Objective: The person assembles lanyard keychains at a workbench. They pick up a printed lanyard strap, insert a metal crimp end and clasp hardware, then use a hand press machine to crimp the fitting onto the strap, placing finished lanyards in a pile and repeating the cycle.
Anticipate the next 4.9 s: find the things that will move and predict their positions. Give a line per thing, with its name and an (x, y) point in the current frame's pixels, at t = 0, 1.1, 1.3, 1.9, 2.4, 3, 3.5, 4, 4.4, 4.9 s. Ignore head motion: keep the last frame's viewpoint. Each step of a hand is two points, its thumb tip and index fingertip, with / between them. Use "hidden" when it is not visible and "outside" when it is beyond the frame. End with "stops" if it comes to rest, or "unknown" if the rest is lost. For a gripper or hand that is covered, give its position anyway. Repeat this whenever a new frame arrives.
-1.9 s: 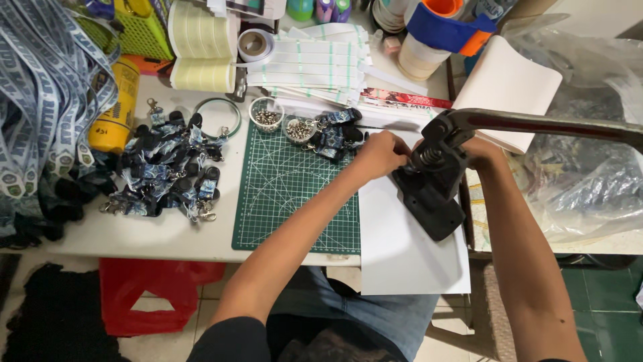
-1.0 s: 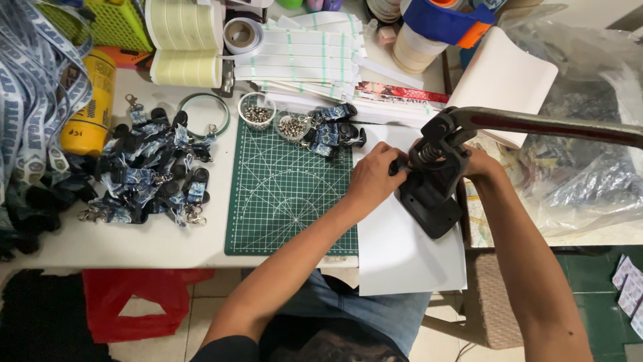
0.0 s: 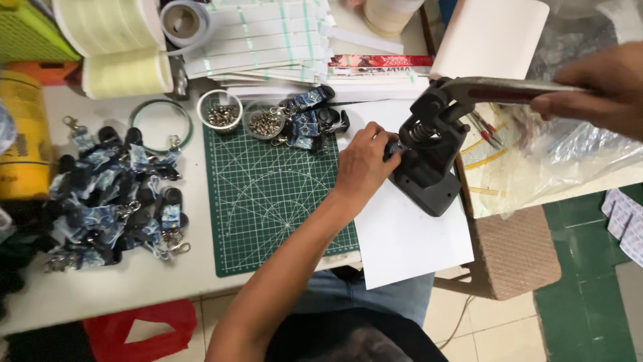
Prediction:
hand press lever: (532, 93) (501, 161) (496, 156) (523, 87) (518, 119) stops
blue strap keychain with clasp: (393, 149) (391, 143) (391, 143) (391, 143) (386, 136) (345, 147) (316, 133) hidden hidden hidden
left hand: (401, 154)/(395, 142) (602, 245)/(587, 223) (616, 224)/(575, 209) (379, 121)/(369, 101) (384, 137)/(382, 130) (337, 151)/(334, 126) (300, 179)/(291, 160) (171, 151)/(165, 143) (163, 135)/(160, 132) (204, 130)/(201, 127)
right hand: (529, 112)/(548, 117) (504, 194)/(507, 207) (508, 199)/(509, 207) (490, 74)/(525, 66) (448, 235)/(440, 216) (380, 175)/(379, 147) (323, 133)/(323, 125) (278, 106)/(275, 98) (262, 109)/(260, 111) (258, 100)/(264, 94)

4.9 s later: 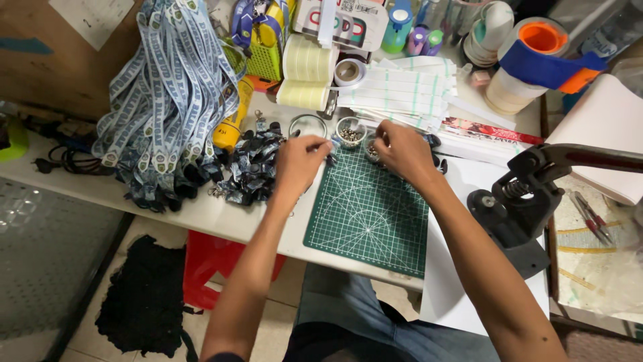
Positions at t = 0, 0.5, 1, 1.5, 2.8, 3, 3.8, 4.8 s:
blue strap keychain with clasp: (330, 156) (371, 194) (387, 200) (386, 203) (396, 214) (389, 211) (357, 197) (378, 198)
left hand: (330, 147)/(328, 145) (364, 190)/(367, 186) (380, 202)/(381, 193) (382, 204)/(380, 195) (392, 214)/(394, 205) (385, 212)/(383, 204) (361, 198)/(357, 193) (369, 209)/(376, 199)
right hand: (376, 138)/(382, 136) (408, 197)/(401, 190) (394, 204)/(391, 200) (392, 204)/(390, 204) (398, 213)/(399, 212) (391, 211)/(391, 207) (356, 130)/(355, 130) (407, 182)/(397, 177)

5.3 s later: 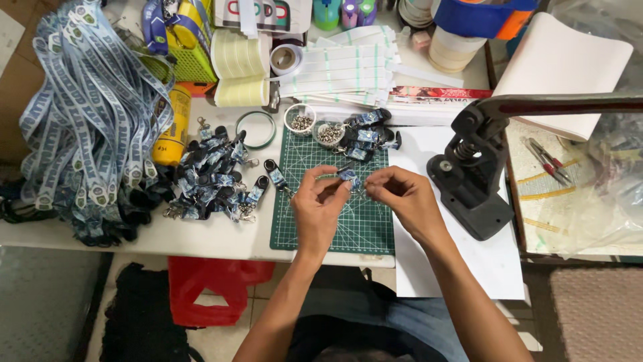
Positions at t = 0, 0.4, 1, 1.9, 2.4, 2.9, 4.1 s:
blue strap keychain with clasp: (350, 179) (352, 179) (361, 182) (371, 187) (423, 220) (434, 220) (432, 162)
left hand: (347, 185)/(338, 171) (349, 185)/(340, 165) (359, 194)/(350, 172) (365, 187)/(361, 165) (416, 218)/(420, 200) (425, 219)/(430, 221) (446, 164)/(448, 160)
right hand: (371, 190)/(367, 181) (375, 187)/(368, 178) (369, 193)/(367, 190) (402, 189)/(397, 174) (432, 222)/(422, 206) (445, 238)/(442, 221) (464, 155)/(467, 158)

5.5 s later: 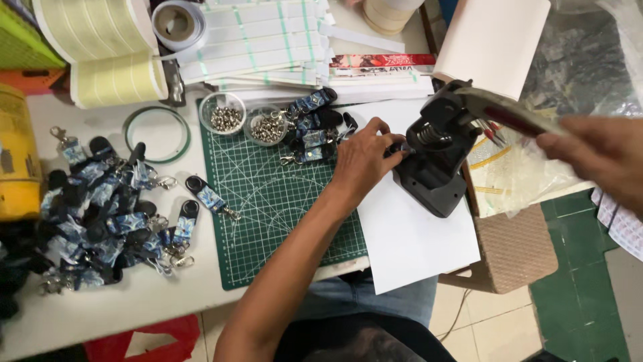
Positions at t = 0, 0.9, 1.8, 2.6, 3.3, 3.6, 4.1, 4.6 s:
hand press lever: (522, 117) (513, 155) (520, 86) (510, 80) (493, 66) stops
blue strap keychain with clasp: (400, 148) (395, 161) (375, 137) (360, 115) (347, 188) (332, 221) (328, 100) hidden
blue strap keychain with clasp: (209, 197) (209, 197) (209, 197) (209, 197) (209, 197) (209, 197) (209, 197) (211, 178)
left hand: (402, 155)/(399, 141) (600, 246)/(605, 222) (395, 147)/(398, 128) (373, 123)/(367, 96) (361, 208)/(350, 179) (346, 236)/(332, 212) (240, 205)/(228, 194) (231, 182)/(206, 172)
right hand: (542, 139)/(547, 156) (461, 146)/(463, 160) (493, 84)/(528, 87) (520, 73)/(538, 60) (370, 212)/(362, 176) (352, 231)/(349, 220) (328, 105)/(326, 95) (285, 118)/(282, 112)

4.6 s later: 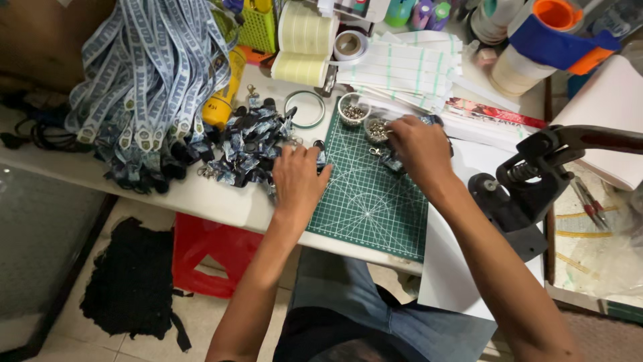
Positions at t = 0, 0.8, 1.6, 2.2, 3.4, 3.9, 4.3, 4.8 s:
blue strap keychain with clasp: (320, 156) (348, 174) (349, 168) (372, 176) (357, 170) (359, 172) (360, 172) (355, 180)
left hand: (331, 167)/(317, 153) (351, 189)/(346, 173) (347, 180)/(343, 167) (366, 189)/(364, 179) (352, 182)/(352, 174) (355, 181)/(353, 175) (356, 179)/(355, 172) (351, 187)/(354, 181)
right hand: (392, 136)/(391, 131) (373, 122)/(374, 121) (387, 179)/(378, 174) (377, 187)/(374, 183) (361, 176)/(364, 178) (355, 109)/(357, 106) (355, 100)/(358, 95) (395, 183)/(387, 177)

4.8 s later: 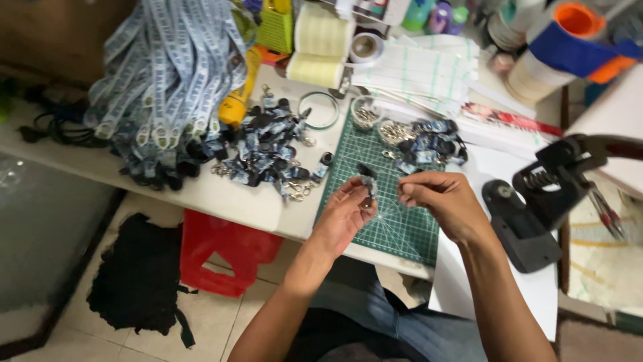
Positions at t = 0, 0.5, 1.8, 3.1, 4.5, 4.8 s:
hand press lever: (615, 147) (615, 147) (615, 147) (615, 147) outside outside
blue strap keychain with clasp: (368, 183) (384, 204) (415, 188) (495, 184) (496, 200) (497, 204)
left hand: (362, 189)/(366, 184) (374, 204)/(385, 206) (403, 194)/(411, 185) (488, 180)/(495, 177) (503, 209)/(498, 199) (500, 213)/(498, 201)
right hand: (408, 187)/(400, 181) (399, 213)/(394, 209) (439, 205)/(432, 194) (520, 191)/(504, 174) outside outside

